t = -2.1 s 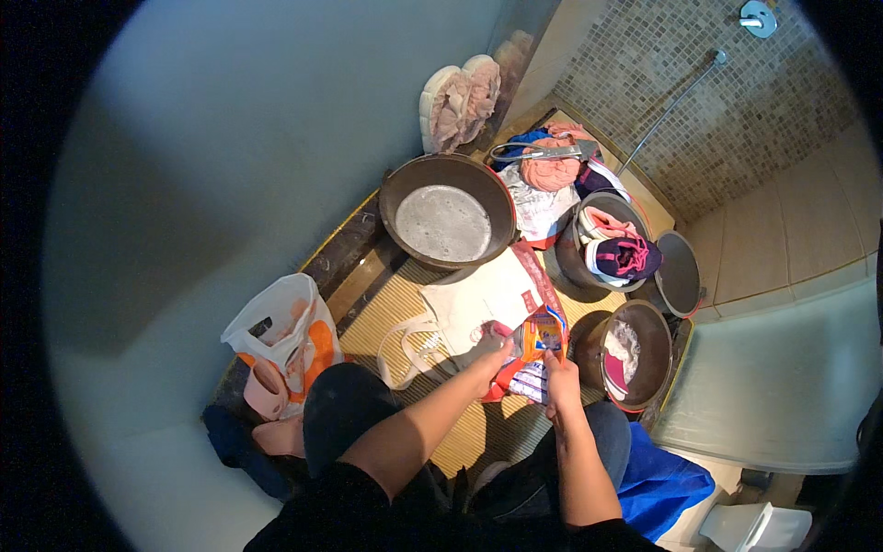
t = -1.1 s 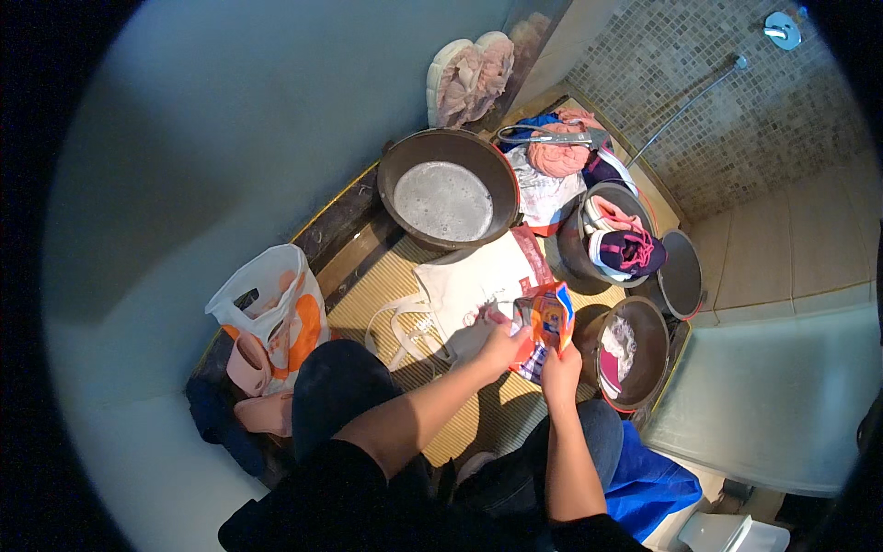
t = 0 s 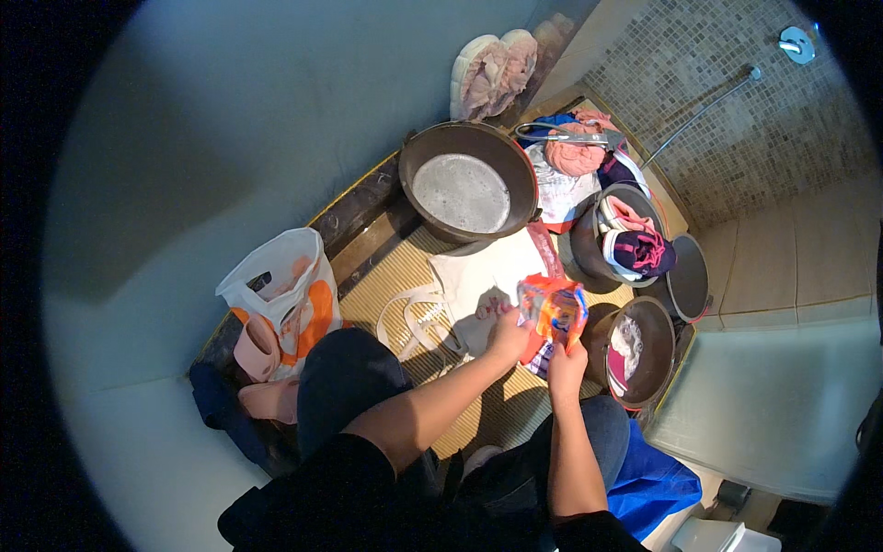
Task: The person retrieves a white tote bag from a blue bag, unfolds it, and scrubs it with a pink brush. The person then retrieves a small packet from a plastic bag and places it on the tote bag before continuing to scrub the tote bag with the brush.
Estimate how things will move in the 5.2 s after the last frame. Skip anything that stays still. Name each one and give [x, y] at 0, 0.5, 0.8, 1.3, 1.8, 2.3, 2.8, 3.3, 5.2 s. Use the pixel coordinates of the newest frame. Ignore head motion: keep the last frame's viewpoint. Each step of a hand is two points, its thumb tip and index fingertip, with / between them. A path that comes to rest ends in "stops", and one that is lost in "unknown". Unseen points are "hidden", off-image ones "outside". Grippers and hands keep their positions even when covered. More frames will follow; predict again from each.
orange detergent packet: [552, 312] [542, 301] [463, 252] [279, 238] [299, 269] [290, 286] [291, 279] stops
white tote bag with red trim: [488, 284] [488, 284] [488, 284] [488, 284] [488, 284] [488, 284] [488, 284] [507, 296] [490, 306]
pink scrubbing brush: hidden hidden [525, 326] [525, 326] [525, 326] [525, 326] [525, 326] [525, 326] [497, 292]
white and orange plastic bag: [284, 293] [284, 293] [284, 293] [284, 293] [295, 328] [274, 321] [285, 307] stops
left hand: [534, 324]/[528, 320] [502, 322]/[512, 286] [427, 285]/[430, 241] [263, 265]/[245, 249] [294, 334]/[277, 315] [240, 324]/[241, 312] [409, 280]/[407, 266] [516, 359]/[505, 352] [471, 359]/[463, 340]
right hand: [559, 340]/[557, 334] [525, 314]/[520, 303] [450, 278]/[439, 260] [309, 235]/[307, 229] [327, 261]/[323, 250] [306, 290]/[299, 275] [417, 283]/[421, 275] [626, 335]/[621, 334] [495, 319]/[494, 303]

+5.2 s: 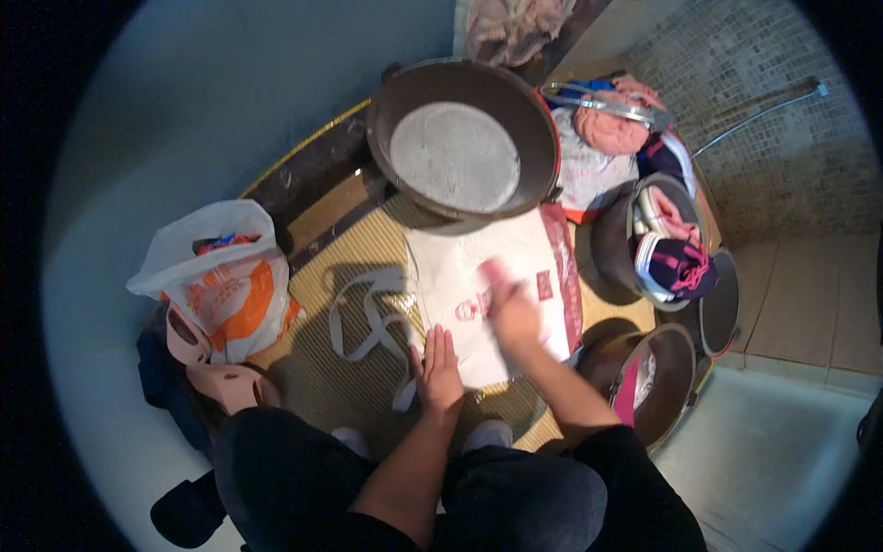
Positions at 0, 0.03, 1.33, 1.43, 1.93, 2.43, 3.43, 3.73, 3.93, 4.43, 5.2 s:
white tote bag with red trim: [486, 297] [491, 289] [517, 299] [510, 297] [504, 307] [495, 302] [491, 299] [490, 299] [490, 278] [483, 281] [491, 279]
pink scrubbing brush: [498, 280] [472, 300] [450, 263] [438, 289] [450, 248] [519, 261] [570, 312] [568, 321] [576, 292] [512, 332] [472, 341]
left hand: [452, 359]/[446, 334] [448, 360]/[443, 335] [468, 361]/[462, 344] [468, 353]/[461, 343] [451, 344]/[443, 342] [448, 346]/[444, 338] [436, 334]/[435, 335] [435, 331]/[433, 334] [440, 314]/[439, 320] [439, 329]/[430, 324] [447, 318]/[436, 321]
right hand: [489, 313]/[492, 293] [478, 319]/[480, 300] [457, 280]/[459, 264] [446, 304]/[452, 289] [463, 264]/[464, 254] [520, 281]/[523, 271] [535, 339]/[542, 324] [558, 333]/[572, 316] [565, 303]/[581, 281] [529, 350]/[533, 337] [486, 358]/[485, 341]

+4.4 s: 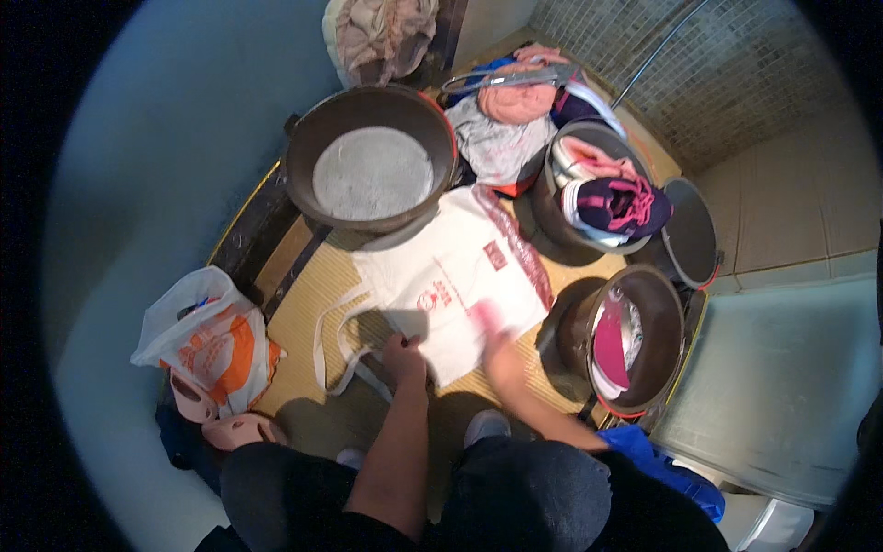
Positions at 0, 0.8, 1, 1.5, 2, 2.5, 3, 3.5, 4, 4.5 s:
white tote bag with red trim: [451, 280] [457, 277] [456, 278] [458, 280] [453, 278] [462, 289] [456, 292] [466, 303] [466, 311] [471, 300]
pink scrubbing brush: [486, 320] [446, 338] [438, 387] [463, 361] [527, 298] [477, 291] [520, 257] [498, 254] [493, 258] [431, 293]
left hand: [414, 335]/[405, 333] [420, 323]/[412, 329] [413, 310]/[407, 314] [406, 305]/[400, 309] [404, 313]/[396, 315] [427, 333]/[420, 331] [415, 322]/[384, 309] [423, 350]/[410, 348] [397, 335]/[396, 341] [384, 335]/[379, 339]
right hand: [505, 333]/[508, 319] [462, 350]/[458, 335] [452, 381]/[448, 367] [479, 370]/[465, 354] [533, 307]/[545, 283] [481, 312]/[481, 293] [518, 280]/[514, 244] [495, 270]/[498, 247] [489, 284]/[485, 258] [456, 286]/[452, 264]

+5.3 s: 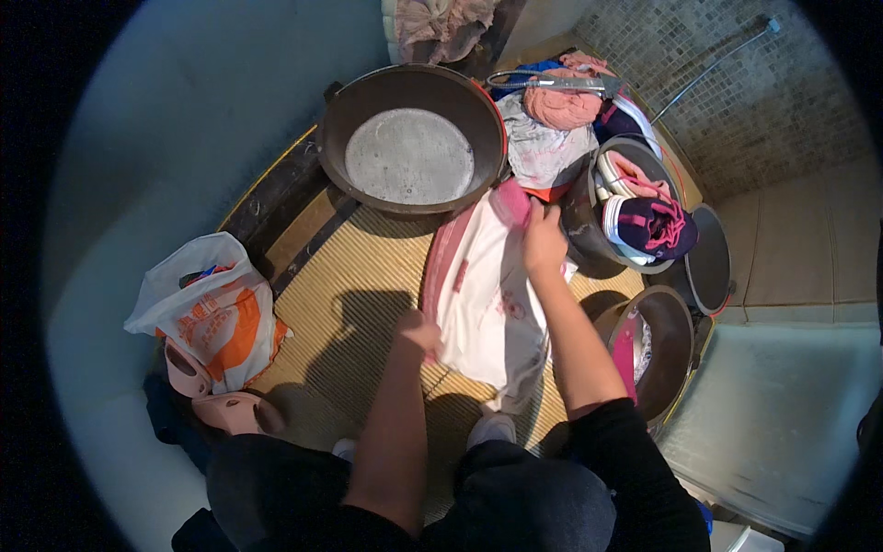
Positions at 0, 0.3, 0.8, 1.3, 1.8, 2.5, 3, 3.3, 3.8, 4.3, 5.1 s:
white tote bag with red trim: [487, 293] [498, 288] [494, 306] [495, 306] [489, 311] [487, 315] [466, 323] [470, 323] [460, 322] [468, 322] [458, 323]
pink scrubbing brush: [517, 203] [445, 286] [530, 242] [445, 251] [515, 262] [473, 290] [487, 267] [470, 263] [508, 254] [469, 298] [515, 242]
left hand: [434, 337]/[427, 337] [434, 298]/[423, 282] [428, 315]/[426, 308] [443, 282]/[448, 256] [438, 300]/[437, 278] [433, 265]/[430, 250] [411, 301]/[414, 260] [411, 301]/[414, 262] [396, 302]/[401, 265] [405, 294]/[410, 263] [387, 298]/[392, 268]
right hand: [521, 223]/[534, 207] [458, 309]/[438, 283] [518, 262]/[521, 235] [476, 267]/[471, 243] [512, 289]/[514, 255] [479, 318]/[476, 280] [489, 287]/[497, 274] [467, 267]/[491, 270] [499, 263]/[516, 253] [470, 311]/[484, 305] [508, 248]/[519, 230]

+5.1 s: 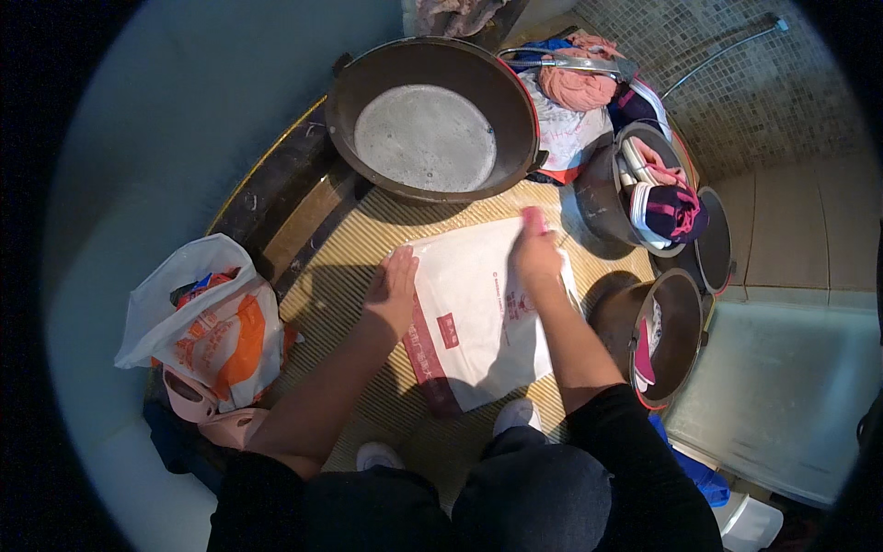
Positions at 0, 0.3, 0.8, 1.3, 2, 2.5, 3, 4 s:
pink scrubbing brush: [533, 225] [447, 249] [523, 235] [467, 243] [483, 274] [458, 279] [514, 239] [440, 277]
left hand: [403, 289]/[407, 257] [407, 292]/[409, 260] [408, 296]/[412, 263] [414, 300]/[412, 270] [413, 290]/[408, 267] [409, 300]/[406, 271] [413, 305]/[412, 270] [401, 331]/[419, 300]
right hand: [526, 232]/[535, 212] [445, 267]/[450, 246] [517, 248]/[528, 239] [480, 259]/[490, 239] [487, 294]/[497, 278] [465, 291]/[479, 290] [507, 253]/[516, 240] [451, 292]/[458, 283]

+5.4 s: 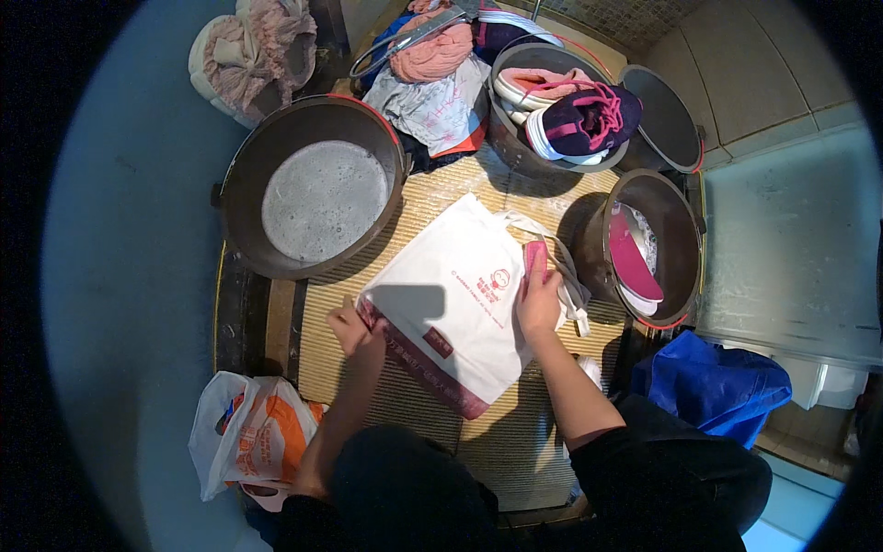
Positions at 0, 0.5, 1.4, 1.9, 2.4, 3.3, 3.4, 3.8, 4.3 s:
white tote bag with red trim: [455, 301] [431, 299] [424, 302] [427, 300] [427, 299] [399, 317] [400, 316] [397, 323] [404, 318]
pink scrubbing brush: [535, 262] [432, 340] [528, 278] [480, 333] [561, 236] [526, 290] [563, 260] [528, 213] [504, 228]
left hand: [379, 314]/[363, 298] [415, 351]/[393, 318] [423, 353]/[419, 324] [450, 352]/[445, 315] [488, 318]/[488, 302] [461, 353]/[461, 311] [465, 350]/[466, 309] [441, 305]/[425, 262] [446, 308]/[431, 261]
right hand: [526, 281]/[543, 250] [456, 340]/[456, 318] [516, 311]/[519, 286] [491, 357]/[476, 329] [541, 250]/[568, 232] [534, 314]/[526, 280] [555, 277]/[562, 250] [518, 225]/[534, 211] [519, 250]/[514, 237]

